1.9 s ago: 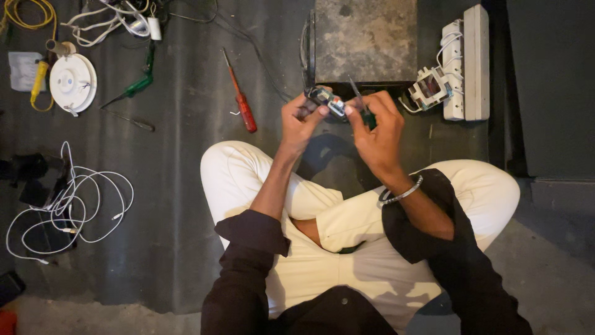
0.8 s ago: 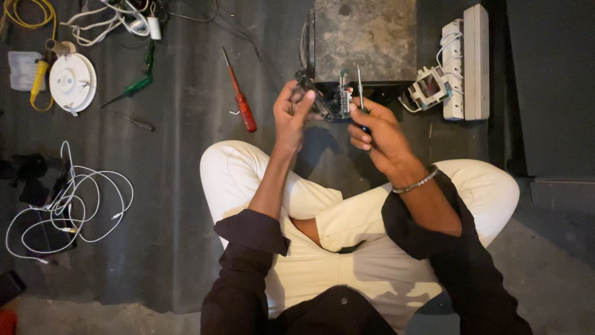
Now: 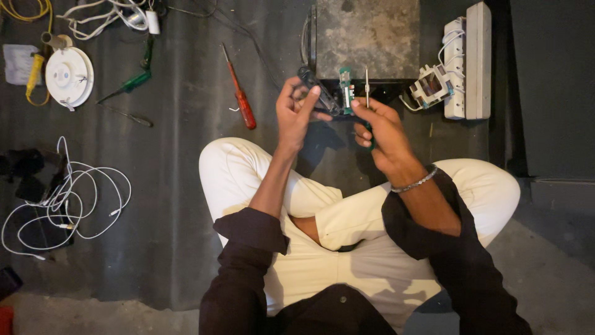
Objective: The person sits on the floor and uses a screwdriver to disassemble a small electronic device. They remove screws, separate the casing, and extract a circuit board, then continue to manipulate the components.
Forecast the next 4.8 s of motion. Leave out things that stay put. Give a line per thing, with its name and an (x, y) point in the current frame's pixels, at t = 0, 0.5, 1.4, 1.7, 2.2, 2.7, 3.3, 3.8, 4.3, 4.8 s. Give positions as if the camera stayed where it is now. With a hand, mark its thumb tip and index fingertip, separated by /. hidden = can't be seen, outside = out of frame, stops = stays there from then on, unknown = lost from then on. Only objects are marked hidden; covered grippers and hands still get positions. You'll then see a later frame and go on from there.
dark plastic device casing: (319, 89) (320, 90) (309, 87) (315, 90) (319, 95) (332, 101) stops
small green circuit board: (347, 90) (345, 91) (346, 88) (365, 72) (371, 57) stops
short green-handled screwdriver: (368, 106) (368, 106) (372, 103) (385, 100) (367, 104) (363, 107) stops
left hand: (316, 89)/(312, 79) (321, 92)/(312, 80) (315, 88)/(302, 73) (317, 90)/(309, 80) (320, 93)/(312, 86) (332, 104)/(325, 88) (331, 107)/(326, 93) (329, 103)/(325, 95) (331, 101)/(327, 93) (336, 108)/(326, 91)
right hand: (355, 105)/(350, 105) (355, 105)/(350, 105) (356, 104)/(353, 103) (366, 97)/(365, 83) (345, 110)/(348, 103) (337, 118)/(341, 110) (338, 116)/(343, 109) (337, 118)/(341, 113) (340, 116)/(341, 106) (340, 115)/(343, 106)

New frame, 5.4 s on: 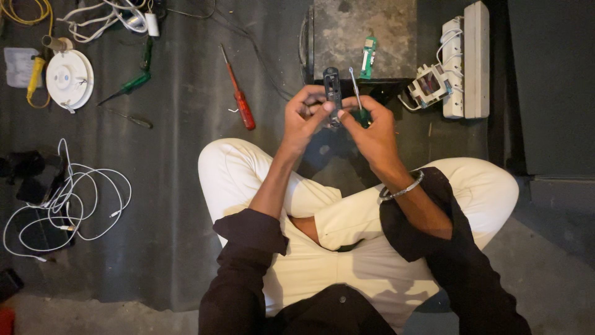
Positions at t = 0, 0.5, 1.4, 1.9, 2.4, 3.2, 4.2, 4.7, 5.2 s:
dark plastic device casing: (333, 96) (335, 96) (336, 95) (335, 96) (342, 90) stops
short green-handled screwdriver: (361, 106) (363, 105) (364, 104) (363, 105) (370, 103) stops
left hand: (330, 105)/(329, 94) (334, 105)/(326, 82) (331, 106)/(328, 95) (324, 99)/(322, 91) (323, 112)/(328, 111) (323, 109)/(320, 110) (320, 99)/(324, 97) (328, 104)/(330, 98) (338, 111)/(331, 94)
right hand: (340, 113)/(342, 106) (343, 112)/(345, 105) (347, 109)/(350, 101) (344, 112)/(346, 103) (347, 109)/(349, 100) stops

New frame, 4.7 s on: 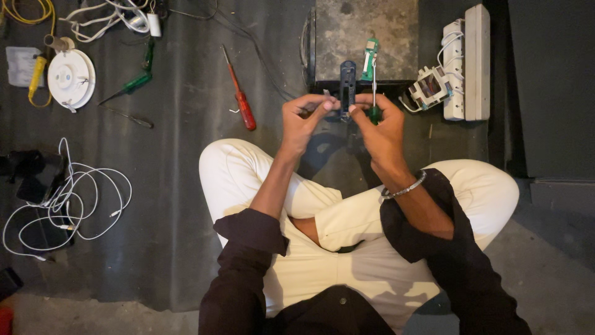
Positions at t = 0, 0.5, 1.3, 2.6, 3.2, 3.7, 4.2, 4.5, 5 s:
dark plastic device casing: (348, 89) (346, 90) (343, 91) (339, 93) stops
left hand: (330, 104)/(332, 99) (340, 112)/(333, 94) (342, 111)/(345, 102) (337, 107)/(339, 107) (339, 105)/(337, 106) (339, 109)/(336, 94) (338, 106)/(336, 94) (336, 104)/(334, 91) (337, 106)/(335, 86)

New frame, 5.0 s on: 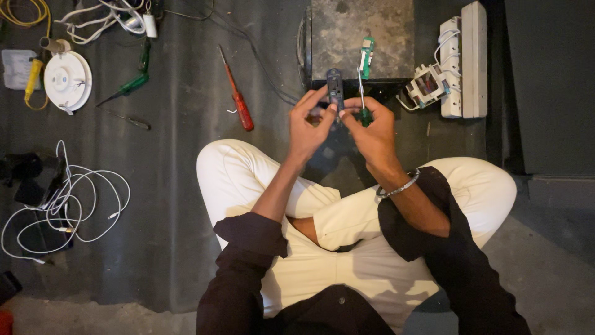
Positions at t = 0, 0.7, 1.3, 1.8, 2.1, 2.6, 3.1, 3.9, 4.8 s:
left hand: (334, 106)/(332, 86) (334, 108)/(331, 86) (336, 108)/(331, 84) (334, 108)/(329, 87) (335, 108)/(331, 96) (335, 107)/(332, 96) (335, 105)/(333, 92) (337, 111)/(334, 95) (336, 110)/(336, 100)

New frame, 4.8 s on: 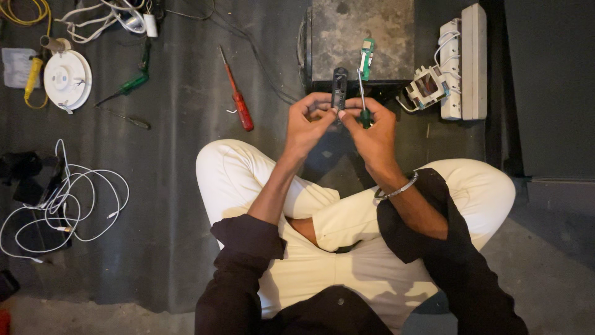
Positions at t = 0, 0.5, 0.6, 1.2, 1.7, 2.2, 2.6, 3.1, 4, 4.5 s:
dark plastic device casing: (339, 94) (340, 93) (341, 93) (337, 97) (337, 99) (334, 95) (325, 83) (334, 59) (339, 57) (339, 57)
small green circuit board: (367, 59) (367, 59) (367, 59) (367, 59) (367, 59) (367, 59) (367, 59) (367, 59) (356, 77) (324, 101)
short green-handled screwdriver: (363, 106) (365, 105) (366, 105) (362, 108) (362, 108) (361, 109) (364, 105) (373, 85) (391, 91) (360, 99)
left hand: (337, 111)/(336, 101) (340, 112)/(337, 104) (341, 112)/(338, 103) (333, 106)/(331, 96) (336, 108)/(335, 99) (333, 104)/(331, 98) (321, 89)/(316, 81) (330, 63)/(324, 52) (332, 100)/(320, 78) (323, 105)/(317, 87)
right hand: (341, 114)/(343, 105) (343, 112)/(346, 105) (342, 111)/(345, 103) (339, 115)/(341, 107) (341, 116)/(343, 109) (341, 113)/(343, 103) (346, 103)/(352, 89) (350, 88)/(366, 60) (375, 86)/(374, 76) (339, 108)/(341, 98)

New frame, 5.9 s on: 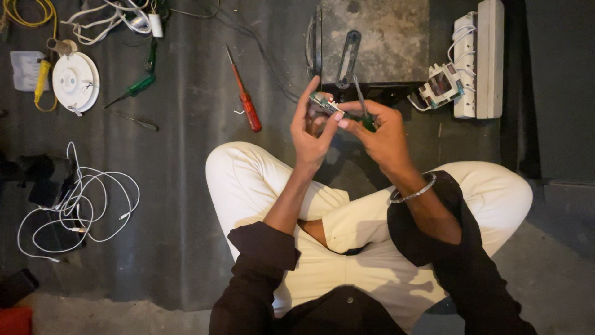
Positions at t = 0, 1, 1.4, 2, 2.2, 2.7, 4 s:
left hand: (339, 115)/(315, 80) (335, 114)/(318, 81) (315, 104)/(315, 78) (310, 103)/(313, 76) (338, 119)/(312, 79) (321, 106)/(316, 80) (321, 104)/(320, 73)
right hand: (340, 123)/(340, 108) (337, 129)/(340, 112) (337, 127)/(341, 109) (343, 120)/(349, 103) (345, 120)/(348, 101) (345, 119)/(349, 103) (357, 109)/(357, 93)

